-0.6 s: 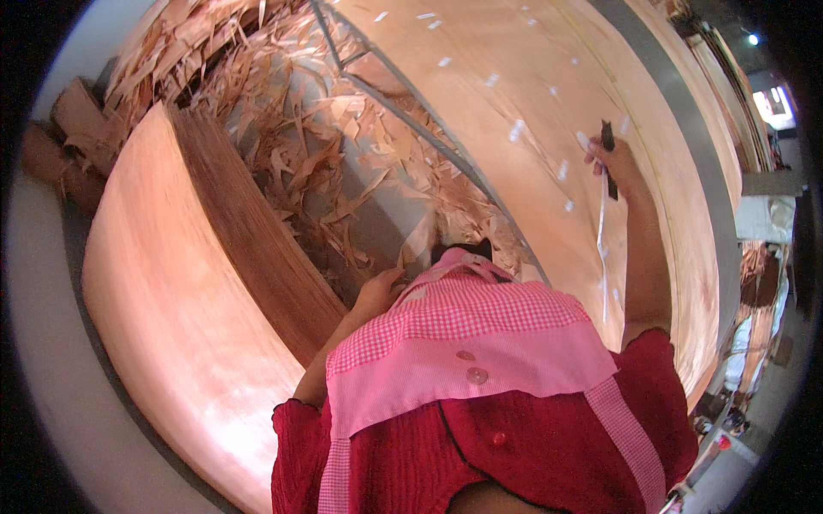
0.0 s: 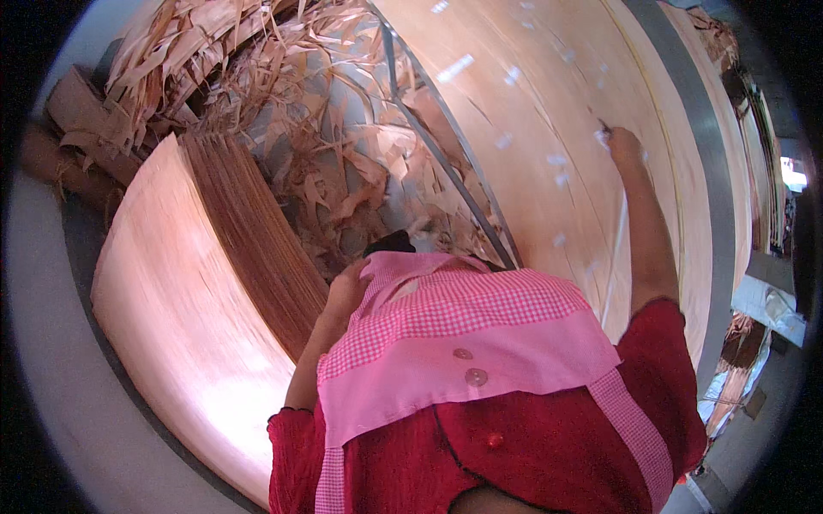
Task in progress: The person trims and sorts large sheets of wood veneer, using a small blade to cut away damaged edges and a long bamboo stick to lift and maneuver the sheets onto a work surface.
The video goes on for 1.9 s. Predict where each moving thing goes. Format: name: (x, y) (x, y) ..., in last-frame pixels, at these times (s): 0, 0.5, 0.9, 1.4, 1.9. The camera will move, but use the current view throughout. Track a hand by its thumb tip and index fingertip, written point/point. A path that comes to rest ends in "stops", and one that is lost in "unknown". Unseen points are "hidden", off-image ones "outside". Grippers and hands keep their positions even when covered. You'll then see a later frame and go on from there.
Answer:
small black-handled knife: (604, 128) outside outside outside (408, 130)
curved strip of wood veneer: hidden (362, 103) (362, 103) (334, 90) (344, 113)
left hand: (370, 277)/(367, 261) (352, 133)/(353, 131) (385, 115)/(384, 116) (320, 59)/(324, 56) (303, 39)/(323, 36)
right hand: (608, 137)/(613, 135) outside (481, 6)/(493, 2) outside (396, 138)/(397, 132)

